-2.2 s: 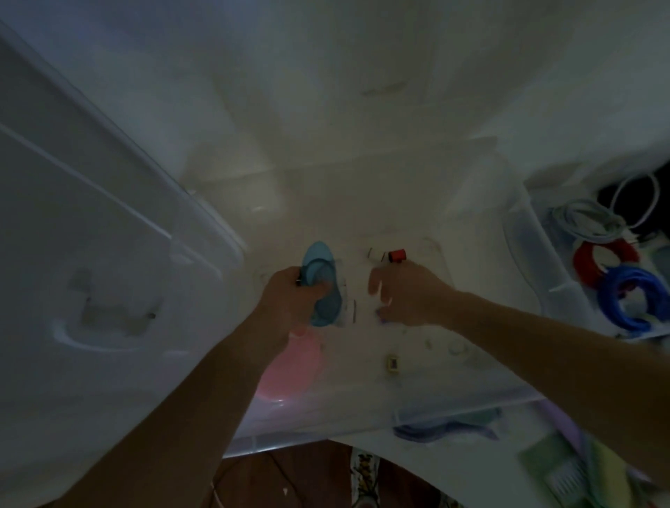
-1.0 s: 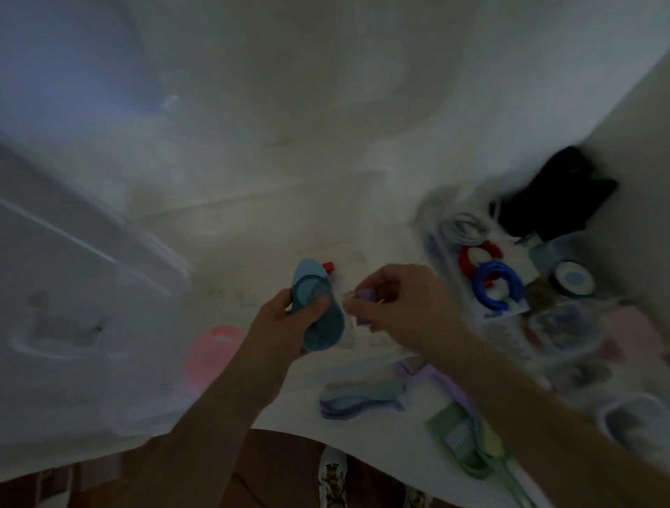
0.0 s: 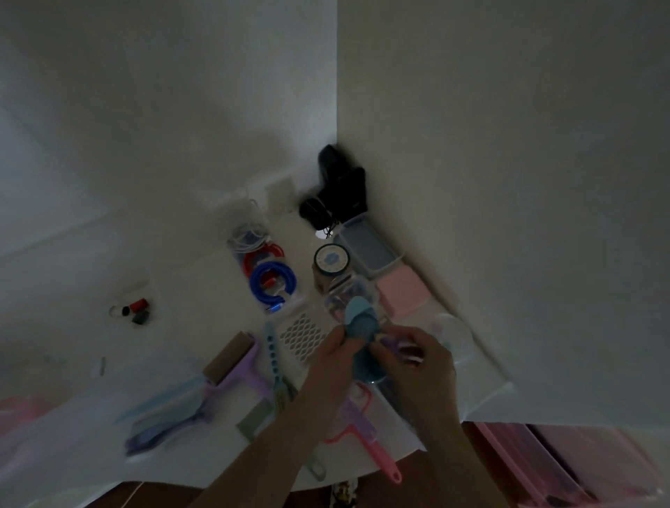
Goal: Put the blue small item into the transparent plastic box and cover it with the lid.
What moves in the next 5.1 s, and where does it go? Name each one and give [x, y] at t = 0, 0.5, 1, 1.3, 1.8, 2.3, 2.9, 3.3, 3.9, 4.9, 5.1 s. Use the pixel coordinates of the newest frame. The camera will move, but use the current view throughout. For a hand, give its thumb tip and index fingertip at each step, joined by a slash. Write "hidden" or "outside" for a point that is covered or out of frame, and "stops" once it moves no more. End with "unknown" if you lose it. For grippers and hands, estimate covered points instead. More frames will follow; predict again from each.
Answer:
blue oval plastic item: [363, 337] [377, 236] [361, 235] [366, 240] [371, 231] [360, 211] [323, 252] [320, 265] [208, 346] hidden hidden
small brass padlock: [304, 313] [338, 274] [360, 249] [361, 249] [357, 237] [352, 219] [314, 261] [309, 274] hidden hidden hidden
small transparent plastic box: [366, 245] [366, 245] [366, 245] [362, 245] [366, 240] [353, 224] [322, 261] [323, 270] [234, 332] [110, 374] [116, 381]
gray-blue rectangular lid: [367, 247] [367, 247] [367, 247] [367, 247] [367, 247] [368, 246] [368, 244] [365, 209] [239, 277] [64, 376] [71, 385]
left hand: [362, 341]/[367, 337] [378, 251]/[380, 248] [389, 255]/[384, 249] [376, 256]/[378, 252] [381, 258]/[379, 237] [342, 228]/[329, 205] [306, 258]/[291, 238] [301, 265]/[286, 248] [174, 322]/[167, 303] outside outside
right hand: [375, 344]/[384, 335] [386, 234]/[391, 231] [364, 243]/[364, 237] [390, 249]/[389, 249] [386, 257]/[382, 261] [396, 210]/[394, 201] [355, 259]/[360, 259] [375, 224]/[380, 228] [266, 265]/[263, 245] [39, 349]/[49, 328] [59, 350]/[66, 334]

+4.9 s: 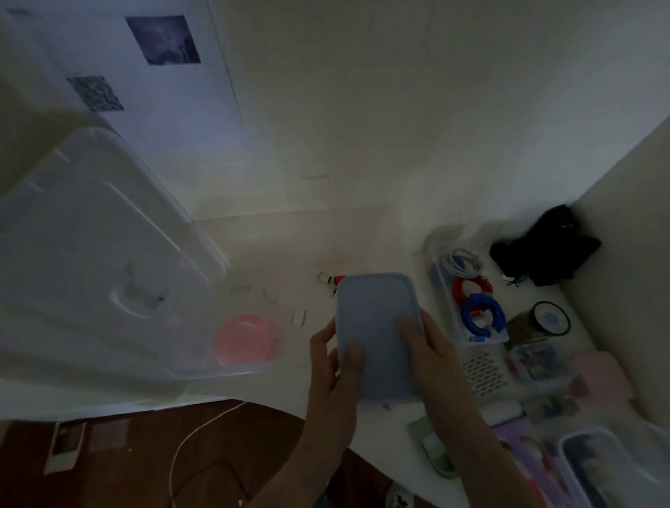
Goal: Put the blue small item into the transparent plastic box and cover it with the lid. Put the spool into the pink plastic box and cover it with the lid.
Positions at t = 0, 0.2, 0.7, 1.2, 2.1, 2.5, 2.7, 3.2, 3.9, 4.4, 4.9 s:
small transparent plastic box: [378, 344] [380, 352] [394, 375] [415, 388] [442, 384] [489, 422] [523, 472] [531, 387] [420, 300] stops
gray-blue rectangular lid: [378, 337] [380, 346] [394, 369] [416, 382] [442, 379] [488, 419] [523, 469] [530, 383] [420, 298] stops
left hand: [358, 346]/[345, 321] [360, 350]/[343, 325] [393, 383]/[357, 341] [413, 401]/[388, 358] [447, 400]/[427, 353] [482, 387]/[469, 398] [562, 432]/[525, 412] [571, 351]/[524, 355] [434, 297]/[425, 262] [291, 328]/[285, 289] [249, 350]/[261, 304]
right hand: [402, 316]/[398, 300] [410, 323]/[400, 308] [429, 350]/[434, 321] [456, 369]/[465, 334] [483, 367]/[494, 333] [556, 395]/[535, 390] [596, 423]/[564, 437] [613, 413]/[587, 411] [429, 319]/[431, 316] [352, 300]/[353, 295] [284, 328]/[294, 317]

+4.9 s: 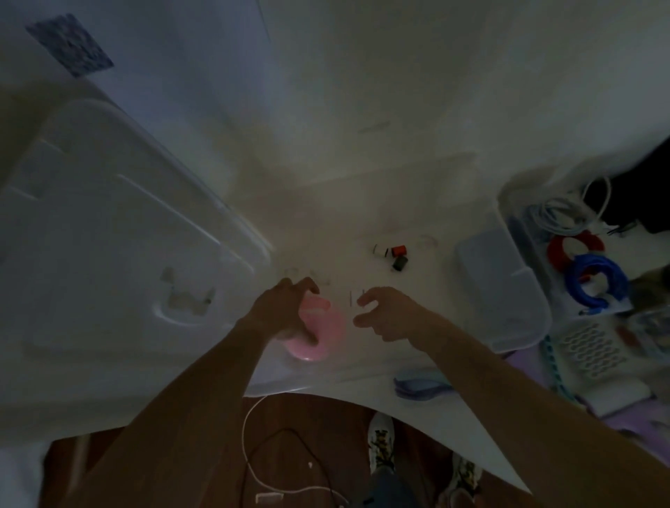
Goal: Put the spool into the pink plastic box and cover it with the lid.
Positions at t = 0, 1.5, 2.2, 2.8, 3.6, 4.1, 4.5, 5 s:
round pink plastic item with handle slot: [315, 329] [499, 435] [492, 424] stops
bunch of small thread spools: [395, 255] [395, 255] [395, 255] [387, 254] outside outside outside outside
left hand: [314, 347]/[318, 292] [507, 460]/[483, 413] [359, 309]/[350, 291] [389, 253]/[386, 246] outside/[659, 318] outside outside outside
right hand: [351, 320]/[358, 304] [521, 440]/[537, 431] [433, 297]/[440, 276] [394, 256]/[396, 246] outside outside outside outside

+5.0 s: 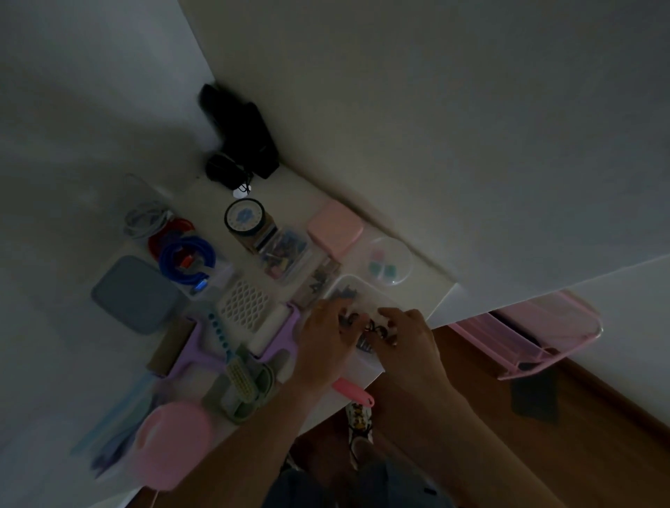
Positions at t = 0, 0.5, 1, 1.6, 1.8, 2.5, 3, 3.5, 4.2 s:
pink box with hinged lid: [335, 228] [328, 233] [305, 197] outside outside outside outside outside outside
left hand: [369, 313]/[354, 304] [308, 257]/[301, 246] [279, 220]/[277, 207] outside unknown
right hand: [375, 332]/[378, 311] [331, 234]/[309, 200] [277, 237]/[284, 154] unknown

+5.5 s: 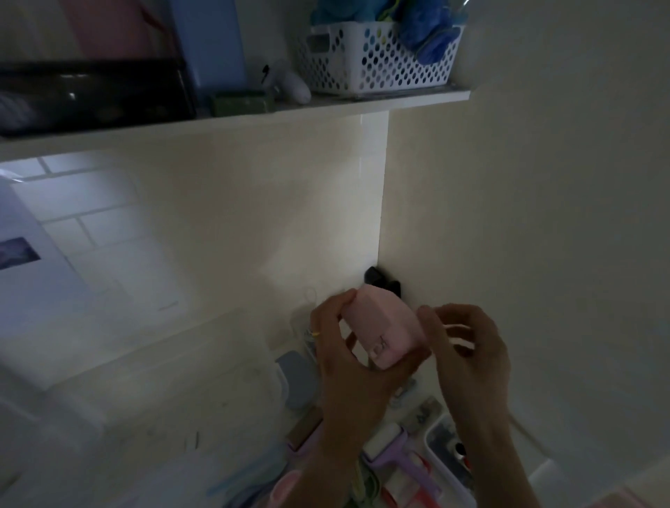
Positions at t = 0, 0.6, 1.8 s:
pink box with hinged lid: [383, 325] [367, 307] [379, 317]
left hand: [425, 348]/[358, 294] [375, 334]/[351, 289] [398, 338]/[355, 287]
right hand: [424, 312]/[433, 317] [369, 344]/[384, 350] [436, 321]/[437, 324]

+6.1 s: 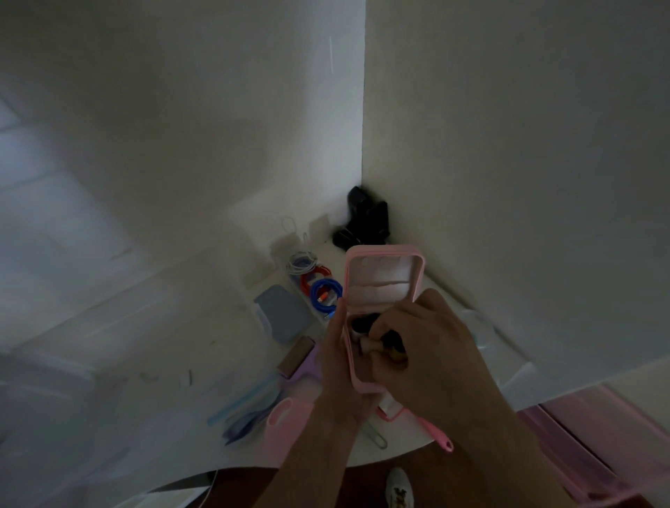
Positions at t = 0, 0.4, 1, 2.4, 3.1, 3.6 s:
bunch of small thread spools: hidden hidden [464, 361] [396, 356] [376, 359] [381, 354]
pink box with hinged lid: hidden hidden [396, 316] [401, 322] [379, 320] [382, 319]
right hand: [379, 357]/[379, 347] [363, 347]/[362, 335] [476, 328]/[474, 316] [385, 362]/[384, 349] [384, 376]/[374, 346] [374, 371]/[374, 346]

